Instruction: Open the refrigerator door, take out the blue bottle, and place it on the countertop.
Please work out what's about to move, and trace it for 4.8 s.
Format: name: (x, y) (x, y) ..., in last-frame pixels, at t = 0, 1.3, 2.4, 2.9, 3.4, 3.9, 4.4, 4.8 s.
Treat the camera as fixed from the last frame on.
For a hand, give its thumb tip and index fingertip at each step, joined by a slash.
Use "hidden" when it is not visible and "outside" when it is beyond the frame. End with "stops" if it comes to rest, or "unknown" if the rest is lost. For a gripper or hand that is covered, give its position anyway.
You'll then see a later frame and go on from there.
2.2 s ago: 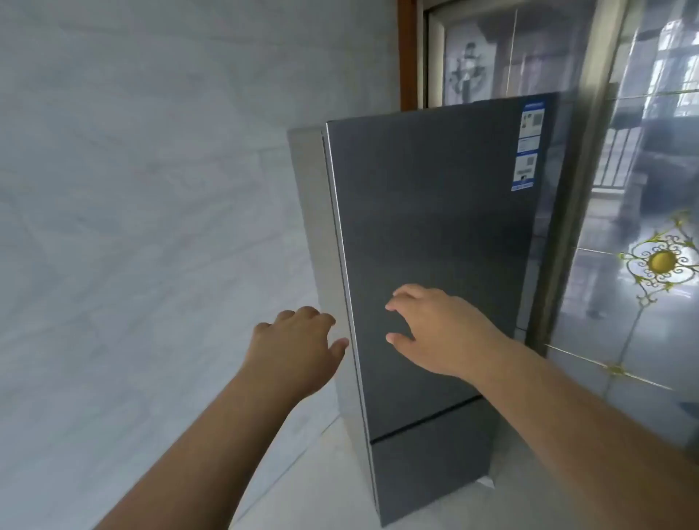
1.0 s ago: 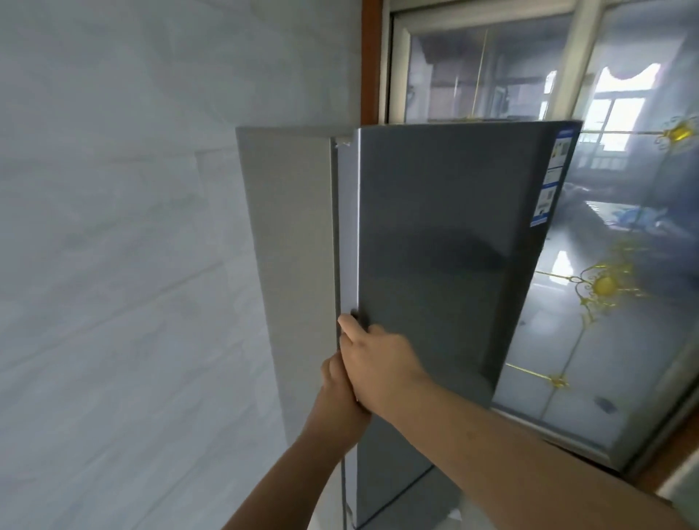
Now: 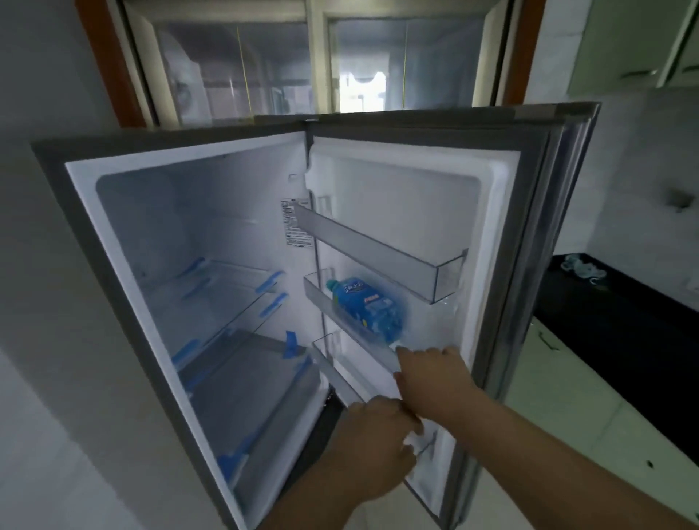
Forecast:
gray upper refrigerator door: (421, 290) (549, 359) stops
blue plastic bottle: (367, 308) (408, 276) (421, 282) (504, 338) outside hidden hidden hidden
light blue bottle cap: (332, 285) (369, 271) (412, 245) (519, 294) outside hidden hidden hidden
left hand: (412, 454)/(417, 444) (384, 288)/(383, 287) (420, 297)/(406, 260) (498, 355)/(508, 307) outside unknown
right hand: (400, 371)/(403, 353) (419, 287)/(433, 262) (426, 318)/(442, 292) (493, 383)/(524, 367) outside unknown

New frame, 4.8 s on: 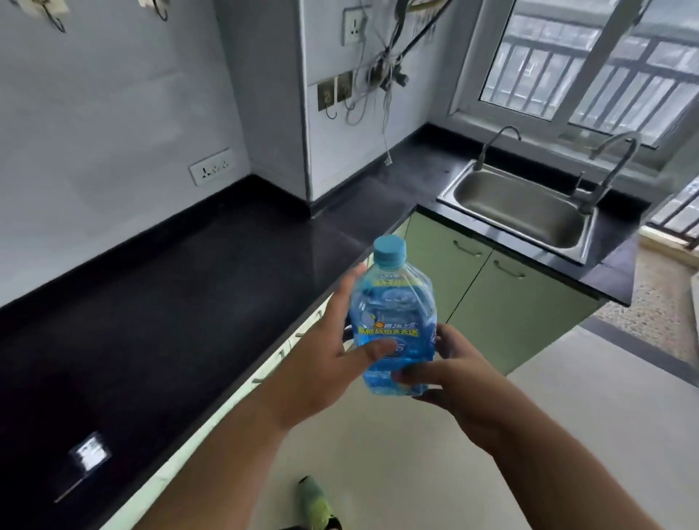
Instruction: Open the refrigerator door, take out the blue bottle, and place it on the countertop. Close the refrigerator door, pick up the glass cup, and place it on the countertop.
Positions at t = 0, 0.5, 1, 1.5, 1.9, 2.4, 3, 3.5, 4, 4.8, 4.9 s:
blue plastic bottle: (393, 326) (267, 243) (208, 219) (218, 235) (236, 251) (230, 242) (231, 239) (231, 239) hidden hidden hidden
light blue bottle cap: (389, 250) (248, 197) (179, 202) (204, 218) (225, 240) (220, 228) hidden hidden hidden hidden hidden
left hand: (390, 341)/(371, 267) (266, 245)/(235, 199) (218, 224)/(169, 194) (223, 241)/(184, 217) (235, 260)/(213, 238) (231, 254)/(192, 226) (106, 241)/(92, 240) outside outside unknown
right hand: (398, 383)/(405, 329) (284, 278)/(283, 244) (235, 247)/(215, 223) (234, 258)/(217, 235) (251, 260)/(237, 242) (257, 243)/(252, 249) (159, 214)/(147, 214) (161, 402)/(136, 419) outside unknown

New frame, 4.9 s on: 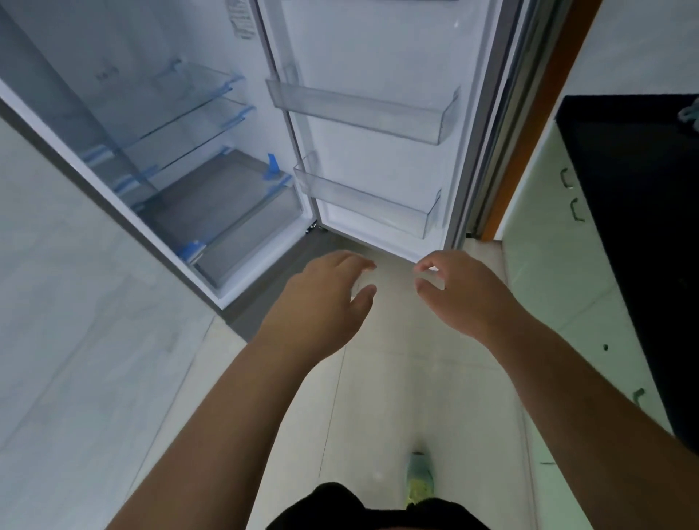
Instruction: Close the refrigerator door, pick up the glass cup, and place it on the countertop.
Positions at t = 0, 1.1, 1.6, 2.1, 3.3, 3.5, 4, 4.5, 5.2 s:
gray upper refrigerator door: (377, 109) (377, 109) (363, 75) (225, 97) outside outside outside outside hidden
left hand: (372, 285)/(372, 260) (413, 146)/(405, 129) (345, 172)/(335, 161) (218, 203)/(216, 188) (29, 169)/(38, 170) (69, 218)/(88, 208) (256, 271)/(273, 262) (409, 215)/(414, 213) (499, 110)/(503, 112)
right hand: (419, 279)/(415, 267) outside (398, 8)/outside (171, 95)/(210, 46) outside/(15, 111) (92, 198)/(123, 188) (323, 308)/(356, 300) (485, 244)/(499, 239) (549, 134)/(560, 137)

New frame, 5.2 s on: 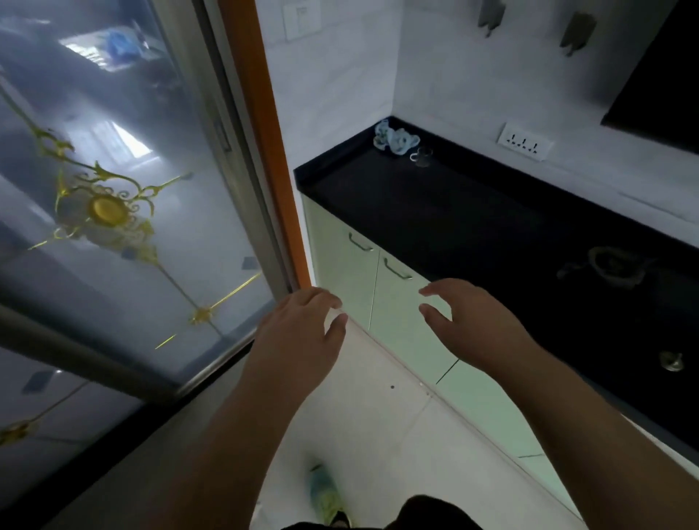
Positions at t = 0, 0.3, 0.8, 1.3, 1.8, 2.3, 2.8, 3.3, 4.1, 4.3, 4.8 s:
small glass cup with handle: (423, 157) (423, 157) (423, 157) (423, 157) (420, 154) (411, 171) (426, 128) (452, 99) (478, 174) (501, 226) (628, 409)
left hand: (339, 312)/(337, 301) (333, 244)/(332, 238) (359, 173)/(356, 174) (391, 149)/(390, 149) (390, 150)/(390, 149) (392, 161)/(395, 153) (413, 121)/(413, 133) (440, 88)/(434, 103) (475, 147)/(454, 155) (505, 193)/(479, 199) (651, 360)/(604, 359)
right hand: (422, 306)/(422, 291) (403, 254)/(405, 246) (404, 182)/(407, 178) (409, 158)/(421, 150) (410, 156)/(425, 139) (406, 173)/(412, 166) (412, 133)/(423, 119) (434, 99)/(458, 86) (455, 159)/(498, 155) (477, 203)/(523, 209) (594, 363)/(686, 411)

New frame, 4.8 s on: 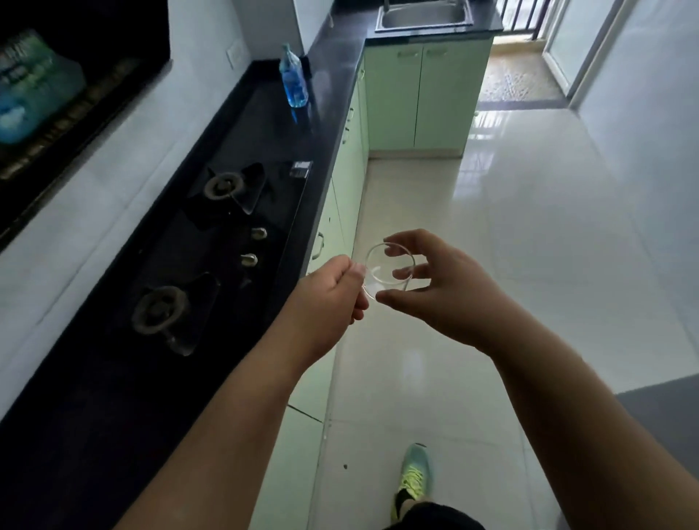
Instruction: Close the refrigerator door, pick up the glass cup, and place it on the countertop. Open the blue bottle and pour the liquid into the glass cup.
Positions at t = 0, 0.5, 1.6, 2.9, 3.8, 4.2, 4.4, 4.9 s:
small glass cup with handle: (389, 271) (465, 185) (487, 36) (330, 42) (314, 89) (314, 87) (315, 80) (315, 80)
left hand: (357, 263)/(363, 292) (437, 177)/(439, 200) (471, 36)/(470, 50) (325, 55)/(332, 55) (316, 101)/(314, 101) (312, 100)/(311, 106) (307, 88)/(290, 96) (299, 75)/(282, 72)
right hand: (380, 297)/(387, 241) (457, 198)/(468, 163) (481, 45)/(488, 26) (337, 54)/(323, 48) (322, 94)/(308, 97) (321, 86)/(309, 89) (307, 65)/(297, 68) (286, 54)/(276, 55)

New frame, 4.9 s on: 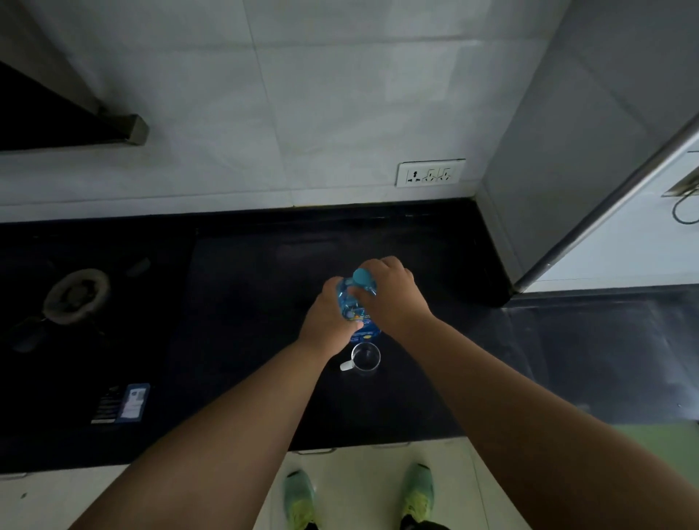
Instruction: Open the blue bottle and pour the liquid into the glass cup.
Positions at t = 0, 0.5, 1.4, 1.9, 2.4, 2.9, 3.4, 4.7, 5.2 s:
blue plastic bottle: (356, 309) (357, 226) (381, 49) (323, 145) (349, 127) (325, 161) (293, 188) (303, 214) (367, 214)
light blue bottle cap: (363, 279) (393, 154) hidden hidden hidden hidden hidden (381, 119) (475, 135)
left hand: (363, 321)/(350, 285) (373, 261)/(350, 179) (434, 141)/outside (366, 207)/outside (405, 182)/outside (366, 216)/(331, 53) (325, 237)/(296, 93) (323, 258)/(295, 166) (387, 253)/(350, 176)
right hand: (355, 287)/(361, 264) (370, 171)/(380, 147) outside unknown

